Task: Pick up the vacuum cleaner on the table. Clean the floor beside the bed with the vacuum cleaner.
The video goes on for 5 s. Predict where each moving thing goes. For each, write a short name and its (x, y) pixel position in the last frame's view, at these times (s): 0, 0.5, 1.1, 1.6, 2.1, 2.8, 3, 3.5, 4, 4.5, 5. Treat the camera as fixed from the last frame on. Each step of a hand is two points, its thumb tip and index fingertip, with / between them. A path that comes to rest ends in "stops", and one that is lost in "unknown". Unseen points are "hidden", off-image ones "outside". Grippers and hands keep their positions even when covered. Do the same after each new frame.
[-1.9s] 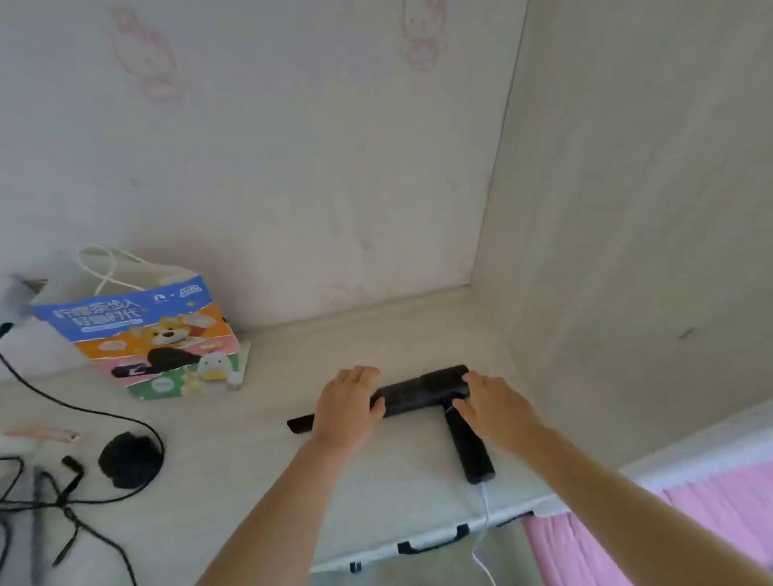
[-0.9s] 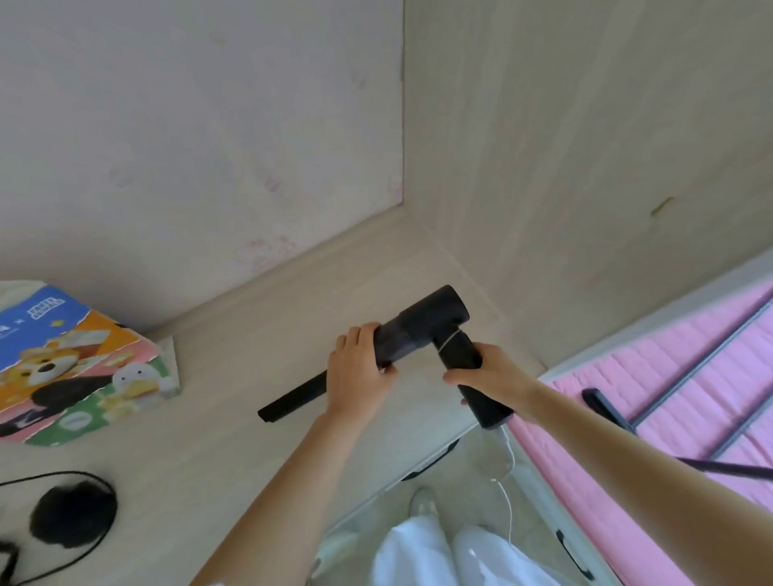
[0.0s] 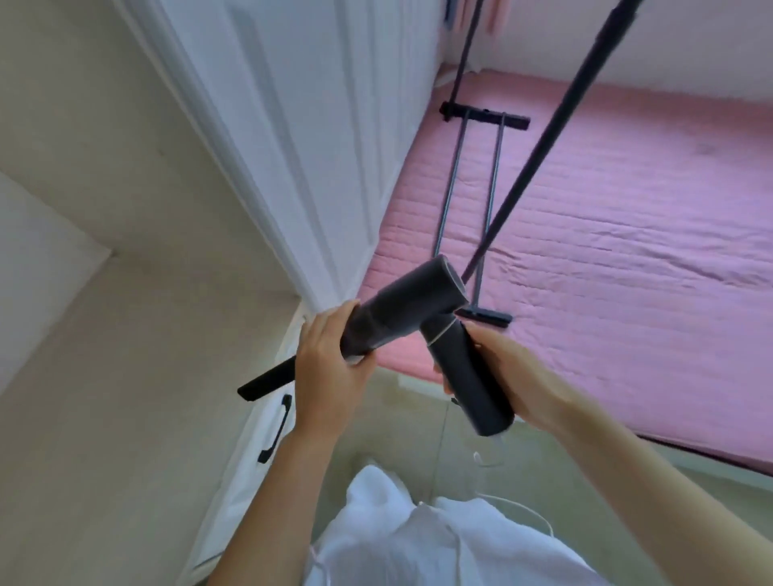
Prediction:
black handheld vacuum cleaner: (389, 314) outside outside outside outside outside outside outside outside stops
left hand: (370, 353)/(357, 304) (735, 472)/(753, 418) outside outside outside outside outside outside outside outside outside
right hand: (458, 327)/(439, 351) outside outside outside outside outside outside outside outside outside outside

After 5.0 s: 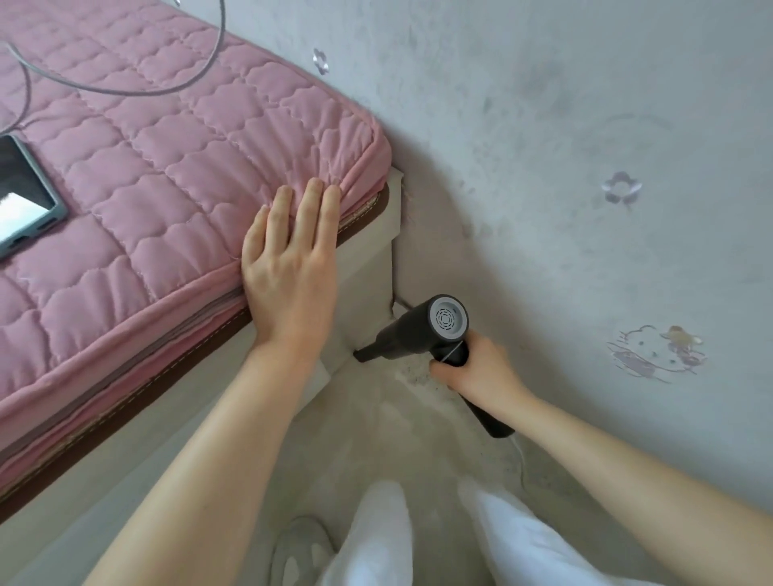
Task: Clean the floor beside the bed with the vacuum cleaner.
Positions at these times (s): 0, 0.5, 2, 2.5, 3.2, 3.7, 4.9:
black handheld vacuum cleaner: (419, 330) (428, 331) (448, 333) (450, 335) (449, 331) (436, 350) (474, 350)
left hand: (304, 229)/(321, 185) (311, 225)/(328, 186) (330, 226)/(343, 187) stops
right hand: (435, 370)/(442, 356) (437, 366)/(448, 354) (455, 373)/(466, 354) (459, 376)/(473, 365) (458, 371)/(475, 365) (450, 392)/(466, 387) (493, 391)/(506, 381)

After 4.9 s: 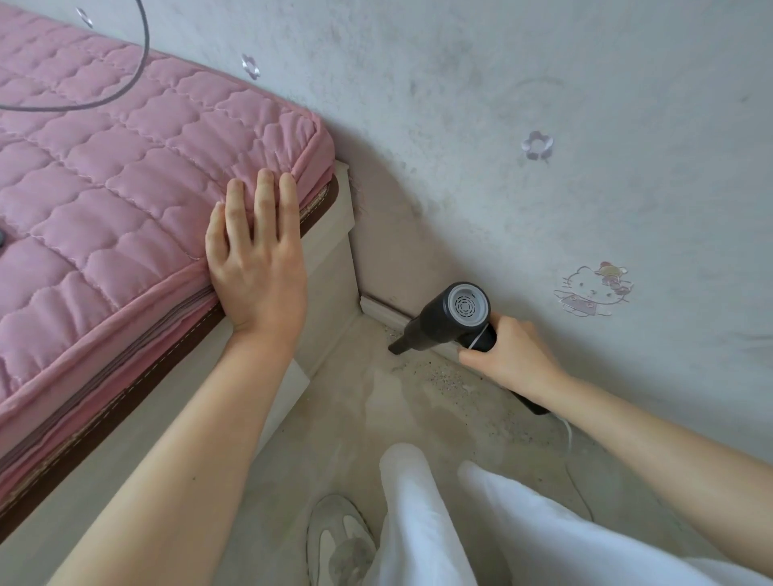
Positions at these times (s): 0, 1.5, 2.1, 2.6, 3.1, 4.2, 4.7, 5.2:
black handheld vacuum cleaner: (441, 320) (448, 325) (453, 321) (463, 327) (468, 327) (459, 331) (445, 325) (471, 325)
left hand: (279, 216)/(296, 177) (451, 193)/(405, 134) (497, 209)/(437, 111) (497, 208)/(444, 111) (493, 209)/(439, 118) (491, 211)/(426, 131) (489, 206)/(457, 124) (483, 205)/(432, 130)
right hand: (464, 354)/(474, 342) (469, 361)/(471, 335) (473, 357)/(479, 338) (481, 364)/(485, 345) (486, 364)/(492, 345) (478, 369)/(485, 353) (462, 361)/(470, 346) (489, 360)/(502, 348)

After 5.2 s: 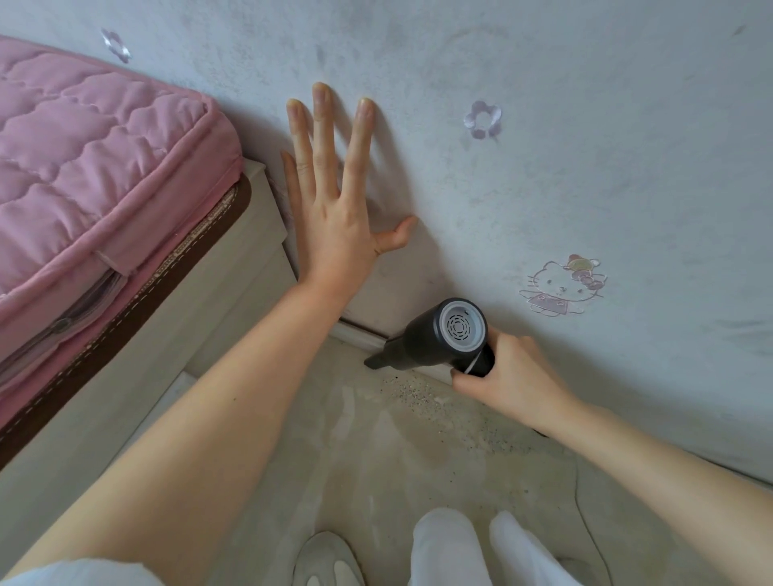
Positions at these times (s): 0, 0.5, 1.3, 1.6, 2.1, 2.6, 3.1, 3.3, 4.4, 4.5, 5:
black handheld vacuum cleaner: (431, 338) (462, 352) (462, 347) (471, 350) (475, 362) (468, 371) (497, 375) (499, 380) (502, 379) (503, 377) (503, 364)
left hand: (428, 199)/(356, 113) (448, 202)/(348, 120) (439, 212)/(348, 121) (438, 214)/(349, 117) (459, 210)/(355, 122) (451, 214)/(365, 125) (476, 217)/(393, 135) (476, 216)/(390, 138) (477, 216)/(392, 139) (479, 214)/(391, 139) (485, 203)/(395, 139)
right hand: (455, 377)/(469, 362) (487, 396)/(506, 384) (481, 391)/(495, 375) (496, 394)/(509, 381) (506, 405)/(519, 392) (498, 417)/(511, 403) (528, 425)/(534, 406) (531, 429)/(533, 409) (534, 427)/(536, 402) (537, 425)/(534, 399) (531, 411)/(531, 388)

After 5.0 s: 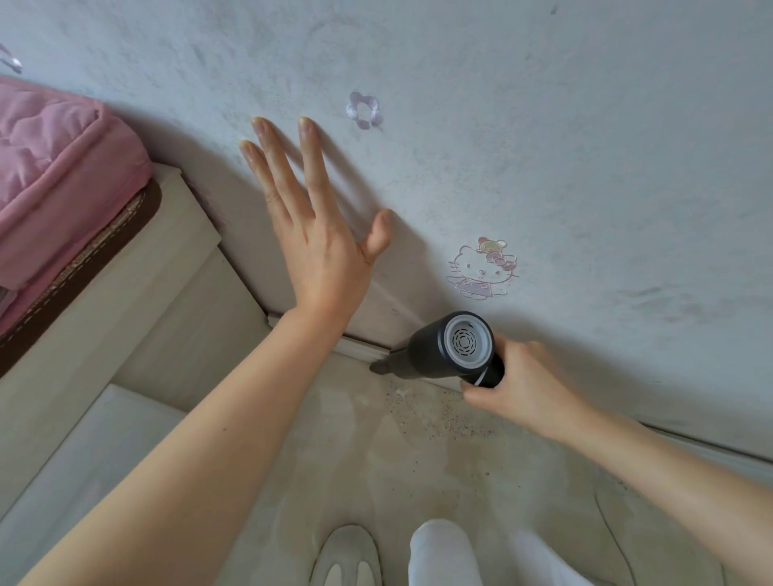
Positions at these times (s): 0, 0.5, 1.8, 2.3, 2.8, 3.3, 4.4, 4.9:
black handheld vacuum cleaner: (436, 350) (448, 346) (495, 378) (487, 374) (488, 377) (487, 392) (474, 399) (485, 419)
left hand: (392, 193)/(300, 135) (387, 176)/(297, 143) (406, 164)/(307, 175) (412, 155)/(312, 178) (404, 168)/(308, 178) (405, 169)/(310, 178) (415, 172)/(310, 174) (413, 170)/(310, 175)
right hand: (464, 394)/(462, 371) (474, 386)/(475, 366) (529, 422)/(535, 400) (521, 419)/(531, 399) (522, 418)/(531, 400) (529, 433)/(537, 413) (517, 438)/(523, 418) (535, 451)/(540, 432)

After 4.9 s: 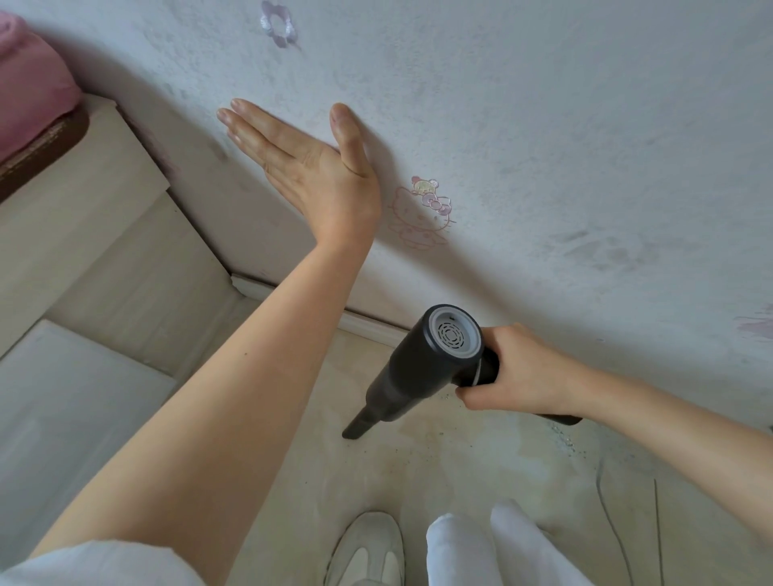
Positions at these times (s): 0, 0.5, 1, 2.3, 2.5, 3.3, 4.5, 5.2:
black handheld vacuum cleaner: (419, 365) (434, 355) (449, 371) (509, 381) (510, 377) (473, 340) (477, 333) (505, 343)
left hand: (333, 94)/(246, 110) (333, 95)/(245, 110) (333, 94)/(244, 114) (360, 107)/(278, 121) (359, 107)/(275, 120) (360, 114)/(274, 119) (358, 119)/(274, 119) (368, 116)/(280, 120)
right hand: (464, 395)/(470, 377) (477, 389)/(476, 367) (499, 403)/(501, 383) (574, 413)/(582, 392) (571, 410)/(577, 391) (509, 384)/(517, 364) (510, 374)/(520, 362) (542, 390)/(553, 371)

